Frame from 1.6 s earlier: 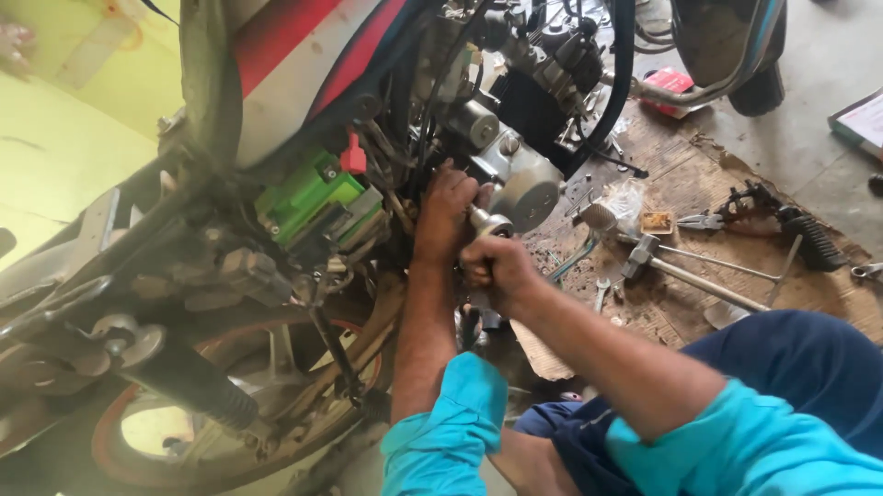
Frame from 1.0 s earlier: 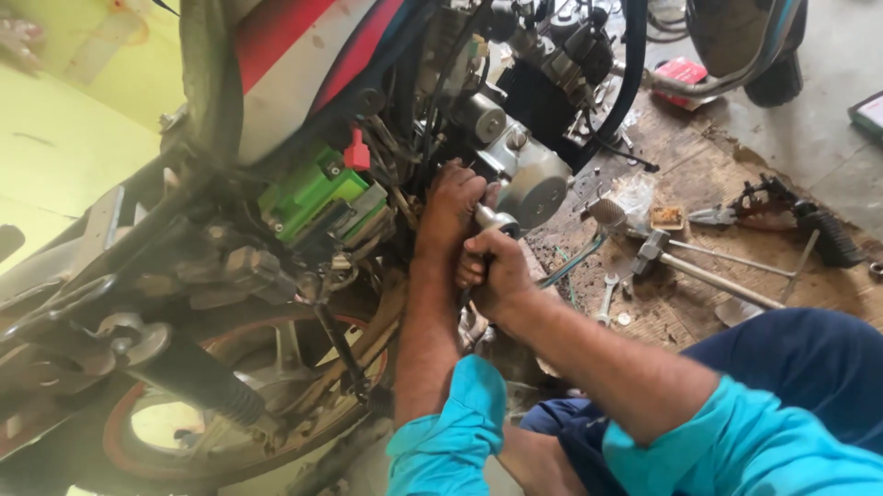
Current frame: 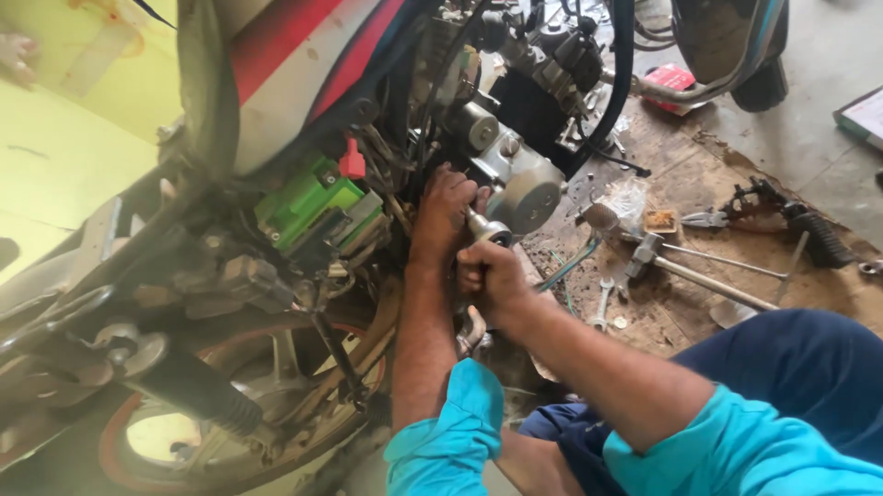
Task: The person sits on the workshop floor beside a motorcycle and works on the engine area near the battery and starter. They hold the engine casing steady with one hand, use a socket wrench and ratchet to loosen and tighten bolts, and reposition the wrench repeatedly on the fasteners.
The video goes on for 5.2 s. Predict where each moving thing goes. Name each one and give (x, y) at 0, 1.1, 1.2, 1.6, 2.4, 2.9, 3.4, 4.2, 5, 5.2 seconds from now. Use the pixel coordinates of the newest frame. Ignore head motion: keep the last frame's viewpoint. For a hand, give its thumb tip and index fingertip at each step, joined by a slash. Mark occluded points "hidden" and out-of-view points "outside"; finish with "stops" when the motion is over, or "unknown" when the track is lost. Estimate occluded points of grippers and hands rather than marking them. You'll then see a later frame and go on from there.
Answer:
chrome ratchet socket wrench with black grip: (476, 267) (482, 288) (482, 283) (479, 298) (421, 290) (408, 249) (407, 252) (407, 278) (400, 272) (403, 268)
left hand: (485, 189)/(469, 198) (445, 339)/(464, 318) (446, 328)/(464, 310) (430, 350)/(440, 338) (262, 364)/(309, 349) (231, 239)/(269, 263) (240, 258)/(278, 278) (244, 340)/(289, 334) (214, 322)/(270, 324) (216, 315)/(273, 321)
right hand: (462, 259)/(473, 263) (470, 241)/(476, 241) (468, 241)/(482, 224) (497, 258)/(503, 254) (466, 287)/(473, 272) (447, 271)/(458, 259) (453, 268)/(460, 256) (461, 278)/(460, 264) (454, 272)/(464, 258) (454, 270)/(465, 257)

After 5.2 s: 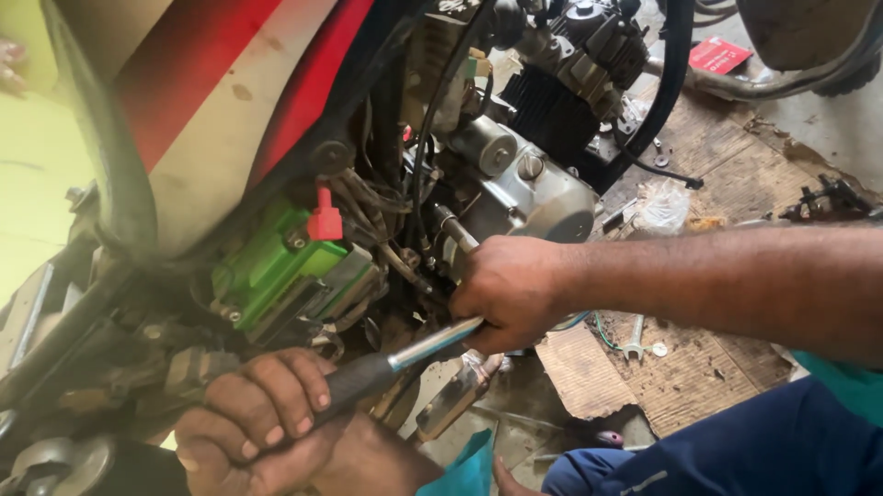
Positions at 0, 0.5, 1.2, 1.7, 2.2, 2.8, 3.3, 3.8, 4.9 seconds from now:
chrome ratchet socket wrench with black grip: (413, 353) (414, 343) (443, 326) (468, 395) (445, 372) (525, 243) (444, 277) (570, 244) (434, 329)
left hand: (176, 458)/(252, 449) (166, 427)/(239, 435) (234, 292)/(283, 334) (324, 487)/(352, 464) (328, 456)/(343, 432) (409, 372)/(339, 293) (501, 259)/(473, 224) (513, 252)/(500, 265) (504, 235)/(492, 252)
right hand: (474, 341)/(488, 322) (471, 343)/(483, 324) (463, 335)/(463, 275) (522, 368)/(520, 338) (508, 344)/(511, 317) (474, 275)/(470, 278) (451, 294)/(465, 273) (581, 203)/(580, 198) (454, 339)/(451, 322)

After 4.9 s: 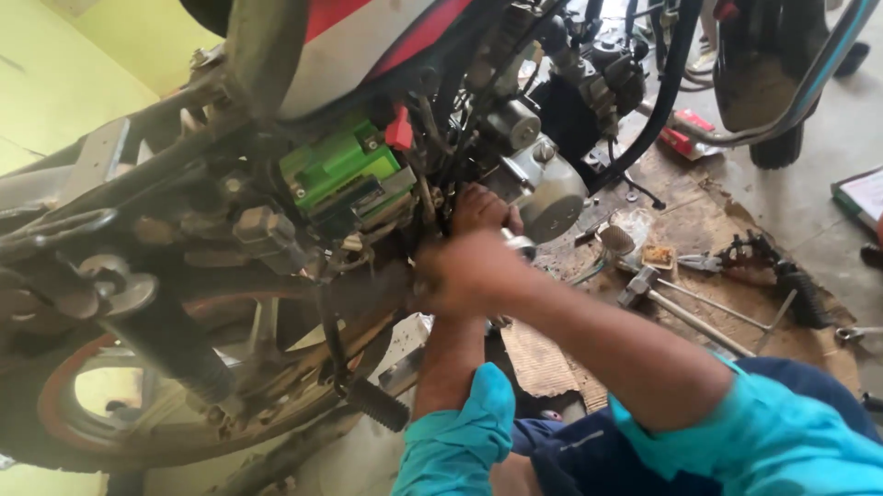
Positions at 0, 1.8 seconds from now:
chrome ratchet socket wrench with black grip: (439, 276) (545, 234)
right hand: (456, 285)/(454, 274) (575, 174)/(576, 201)

